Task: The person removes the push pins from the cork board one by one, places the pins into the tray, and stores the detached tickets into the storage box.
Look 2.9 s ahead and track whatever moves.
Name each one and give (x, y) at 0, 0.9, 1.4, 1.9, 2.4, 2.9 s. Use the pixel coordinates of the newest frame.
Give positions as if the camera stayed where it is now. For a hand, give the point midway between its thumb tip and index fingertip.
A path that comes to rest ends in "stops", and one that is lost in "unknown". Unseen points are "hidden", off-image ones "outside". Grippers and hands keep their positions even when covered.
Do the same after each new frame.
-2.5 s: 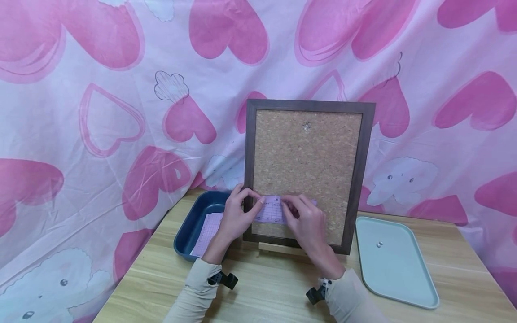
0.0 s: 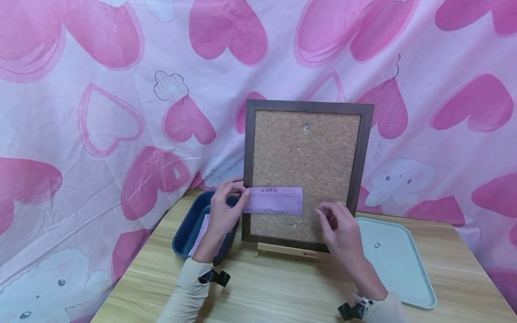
pink paper ticket: (273, 200) (259, 203) (247, 207) (236, 206) (224, 210) (213, 220)
small push pin: (317, 210) (366, 216) (386, 218) (385, 224) (382, 230) (380, 237)
left hand: (248, 193) (234, 191) (223, 189) (214, 189) (205, 188) (200, 195)
right hand: (320, 213) (371, 219) (391, 223) (390, 228) (387, 234) (384, 241)

